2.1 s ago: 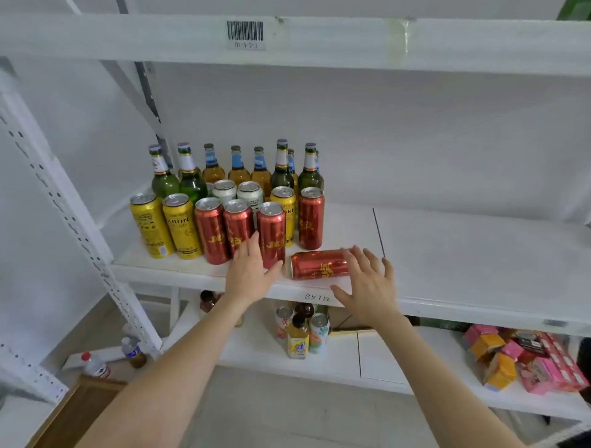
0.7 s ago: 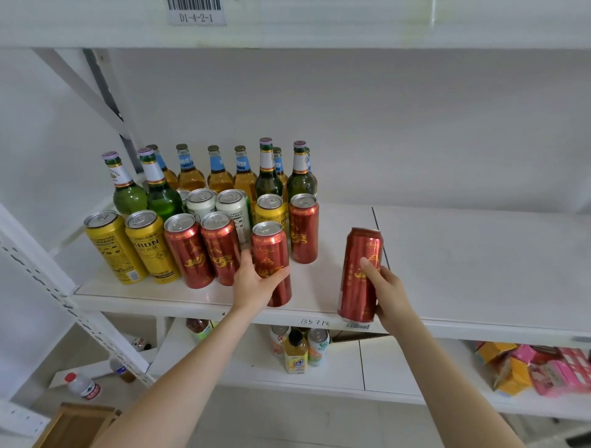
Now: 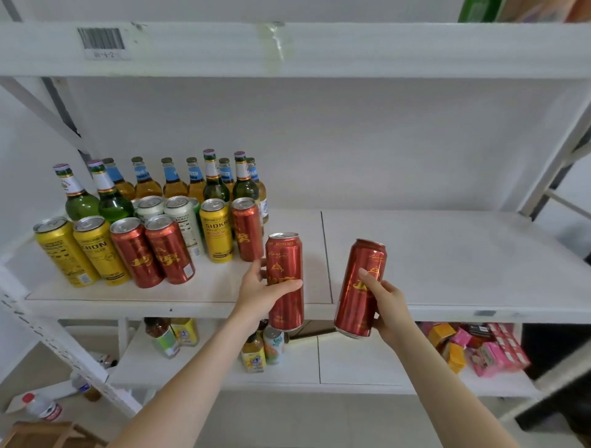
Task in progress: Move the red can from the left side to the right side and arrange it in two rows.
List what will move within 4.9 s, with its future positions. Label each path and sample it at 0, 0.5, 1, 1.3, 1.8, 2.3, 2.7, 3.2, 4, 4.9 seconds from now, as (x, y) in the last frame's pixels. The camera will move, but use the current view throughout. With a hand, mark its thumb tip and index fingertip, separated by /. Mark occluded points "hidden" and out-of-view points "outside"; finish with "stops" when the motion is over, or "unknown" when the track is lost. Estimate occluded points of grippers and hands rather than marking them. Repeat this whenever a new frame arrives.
red can: (360, 288) (469, 312) (524, 274) (570, 262) outside (587, 226) (552, 209) (531, 202) (525, 203) (524, 191)
red can: (284, 281) (392, 299) (457, 261) (508, 254) (585, 253) (550, 224) (517, 210) (516, 210) (515, 213) (529, 222)
left hand: (301, 280)/(280, 258) (414, 301)/(378, 276) (476, 262)/(446, 242) (528, 255)/(494, 237) outside/(563, 237) (566, 230)/(535, 212) (529, 217)/(507, 201) (526, 219)/(503, 201) (528, 222)/(499, 205) (524, 250)/(503, 230)
right hand: (357, 274)/(359, 280) (466, 295)/(462, 298) (523, 259)/(516, 266) (571, 249)/(562, 254) outside outside/(580, 219) (553, 201)/(550, 201) (531, 198)/(534, 193) (530, 202)/(530, 199) (546, 225)/(537, 216)

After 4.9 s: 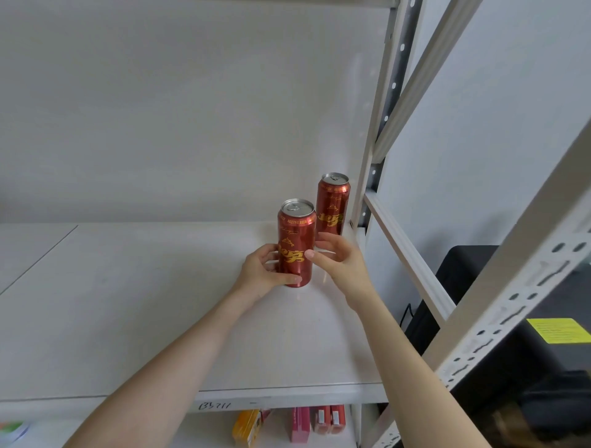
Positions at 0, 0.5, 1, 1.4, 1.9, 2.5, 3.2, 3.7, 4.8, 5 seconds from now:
red can: (296, 243) (332, 256) (337, 241) (336, 231) stops
left hand: (299, 283)/(286, 251) (328, 297)/(317, 264) (337, 279)/(323, 250) (335, 266)/(322, 246) (332, 267)/(321, 247) (286, 277)/(274, 250) (173, 398)/(169, 339) outside outside outside
right hand: (304, 250)/(317, 233) (331, 258)/(338, 238) (337, 241)/(344, 225) (337, 229)/(343, 216) (336, 228)/(346, 218) (333, 264)/(360, 241) (245, 402)/(285, 337) outside/(109, 383) outside outside

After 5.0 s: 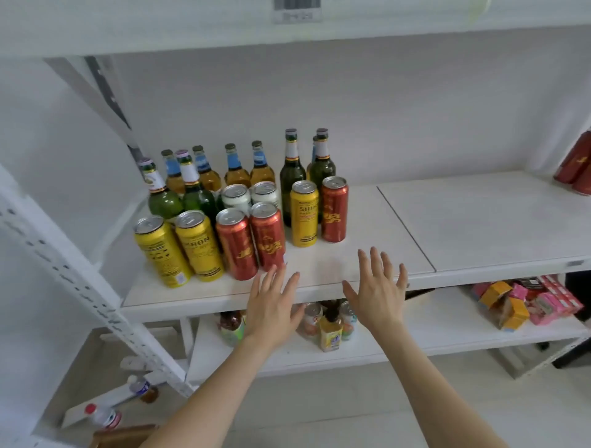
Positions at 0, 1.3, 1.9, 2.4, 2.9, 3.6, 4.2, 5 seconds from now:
red can: (237, 244) (239, 241) (238, 270) (256, 321) (368, 310) (524, 276) outside outside
red can: (268, 237) (273, 236) (293, 265) (328, 301) (446, 299) outside outside outside
left hand: (302, 306)/(294, 277) (260, 262)/(236, 245) (259, 290)/(242, 269) (279, 339)/(266, 311) (383, 324)/(356, 300) (526, 292)/(489, 271) outside outside
right hand: (345, 284)/(366, 256) (264, 249)/(276, 228) (287, 258)/(292, 252) (320, 288)/(326, 283) (428, 281)/(427, 275) (567, 262)/(554, 258) outside outside

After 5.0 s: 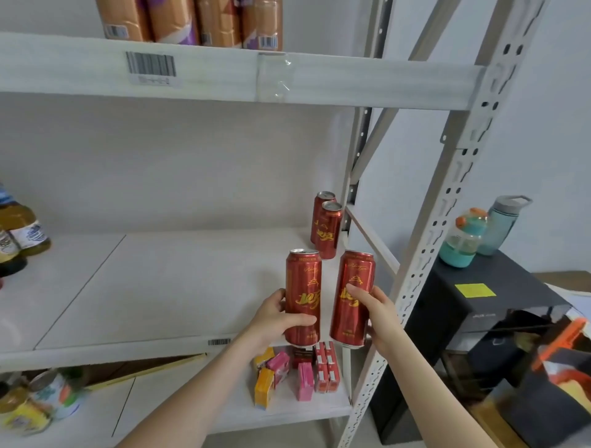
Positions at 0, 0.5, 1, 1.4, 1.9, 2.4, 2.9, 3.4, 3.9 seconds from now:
red can: (303, 297) (294, 262) (293, 257) (297, 257) (297, 259) (301, 263) (338, 277) (343, 269) (342, 261)
red can: (352, 298) (339, 255) (335, 252) (335, 245) (335, 244) (334, 235) stops
left hand: (317, 321)/(304, 295) (307, 283)/(294, 263) (306, 279)/(292, 258) (307, 280)/(295, 258) (306, 284)/(293, 261) (304, 295)/(291, 274) (337, 312)/(324, 286) (342, 302)/(331, 278) (340, 294)/(327, 278)
right hand: (345, 289)/(352, 283) (329, 252)/(341, 244) (326, 253)/(339, 242) (326, 248)/(339, 236) (328, 247)/(340, 238) (329, 269)/(337, 261) (338, 285)/(340, 268) (345, 274)/(347, 261) (342, 265)/(346, 253)

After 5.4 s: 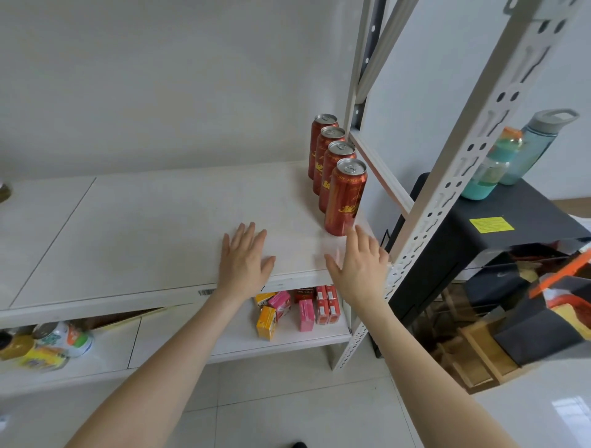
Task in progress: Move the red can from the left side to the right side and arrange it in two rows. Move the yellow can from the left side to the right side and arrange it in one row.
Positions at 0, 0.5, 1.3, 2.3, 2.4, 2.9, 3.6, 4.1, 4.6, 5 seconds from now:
left hand: (270, 258)/(260, 234) (217, 329)/(207, 293) outside outside outside outside outside outside outside outside
right hand: (326, 253)/(350, 225) (280, 317)/(303, 274) (13, 351)/(51, 299) outside outside outside outside outside outside outside

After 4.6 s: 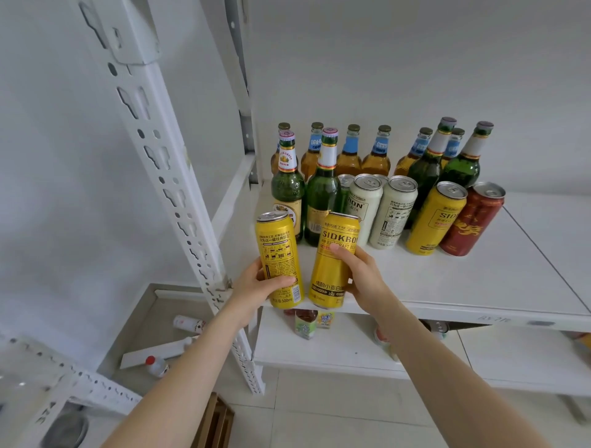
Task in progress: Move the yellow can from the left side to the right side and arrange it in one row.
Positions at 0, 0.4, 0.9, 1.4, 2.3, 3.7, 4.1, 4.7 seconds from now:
yellow can: (279, 260) (285, 294) (340, 319) (506, 343) outside outside outside outside
yellow can: (333, 260) (355, 294) (429, 321) outside outside outside outside outside
left hand: (296, 280)/(285, 257) (300, 310)/(291, 287) (358, 337)/(340, 307) (535, 366)/(492, 327) outside outside outside outside
right hand: (329, 246)/(332, 241) (349, 274)/(352, 268) (423, 296)/(419, 288) outside outside outside outside outside

